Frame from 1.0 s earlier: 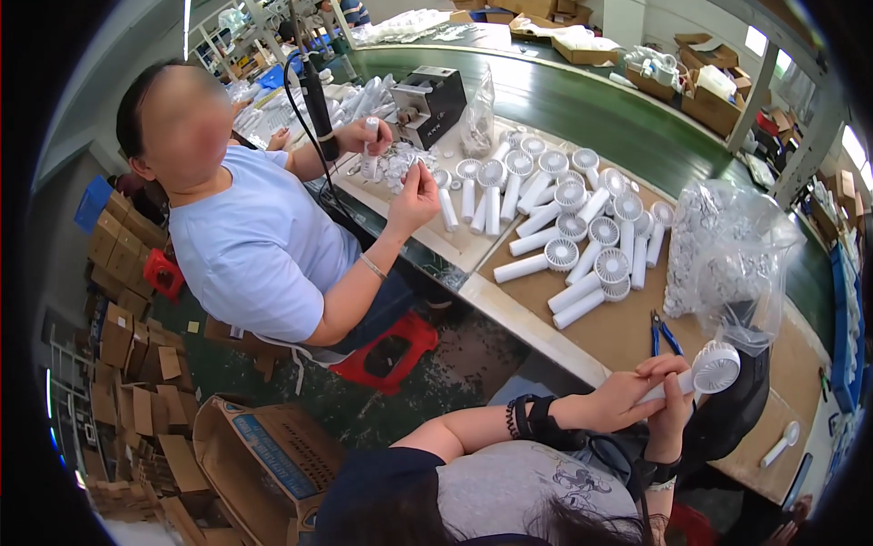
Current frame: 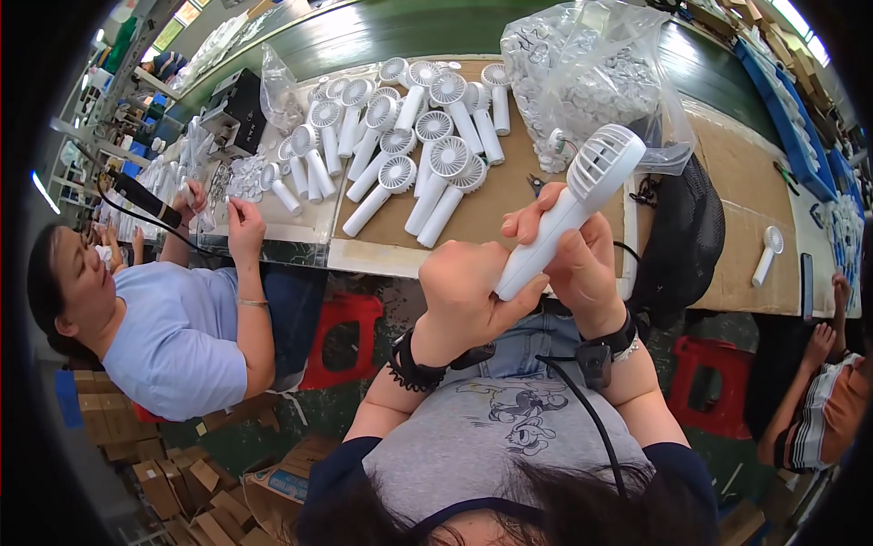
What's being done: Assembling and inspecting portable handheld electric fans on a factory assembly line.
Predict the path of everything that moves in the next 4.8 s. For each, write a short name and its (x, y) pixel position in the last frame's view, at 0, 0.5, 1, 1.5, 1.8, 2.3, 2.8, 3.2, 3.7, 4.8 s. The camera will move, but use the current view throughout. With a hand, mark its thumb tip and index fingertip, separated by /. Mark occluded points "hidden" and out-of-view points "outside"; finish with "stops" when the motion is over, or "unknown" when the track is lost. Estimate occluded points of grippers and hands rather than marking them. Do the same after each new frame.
white handheld fan: (573, 207) (552, 206) (385, 178) (399, 182) (411, 187) (427, 191) (481, 200) (488, 205) (473, 185) (341, 114)
left hand: (540, 277)/(508, 275) (526, 272)/(498, 271) (380, 240)/(403, 261) (381, 257)/(410, 272) (390, 266)/(417, 279) (398, 272)/(425, 280) (473, 270)/(471, 254) (490, 269)/(481, 227) (465, 244)/(479, 238) (321, 120)/(328, 144)
right hand: (572, 237)/(538, 200) (545, 229)/(519, 198) (538, 275)/(514, 231) outside outside (676, 364)/(679, 342) (461, 229)/(448, 216) (465, 232)/(458, 225) (458, 221)/(448, 207) (757, 247)/(769, 239)

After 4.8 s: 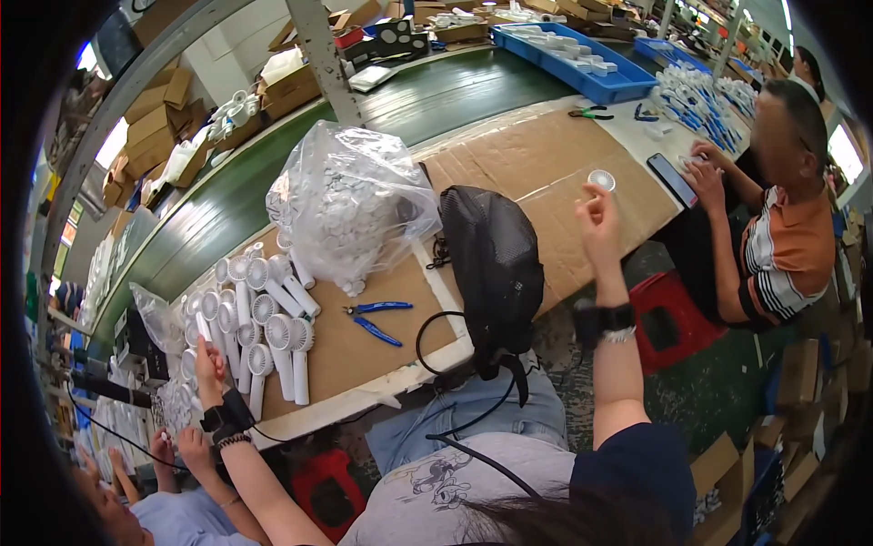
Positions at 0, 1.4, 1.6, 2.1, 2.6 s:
white handheld fan: (599, 194) (312, 314) (303, 325) (278, 344) (290, 347)
left hand: (198, 336)/(212, 352) (348, 320)/(344, 301) (335, 324)/(339, 306) (307, 340)/(319, 326) (304, 348)/(316, 337)
right hand: (576, 208)/(585, 191) (365, 341)/(349, 294) (362, 356)/(345, 306) (380, 367)/(364, 321) (373, 381)/(354, 352)

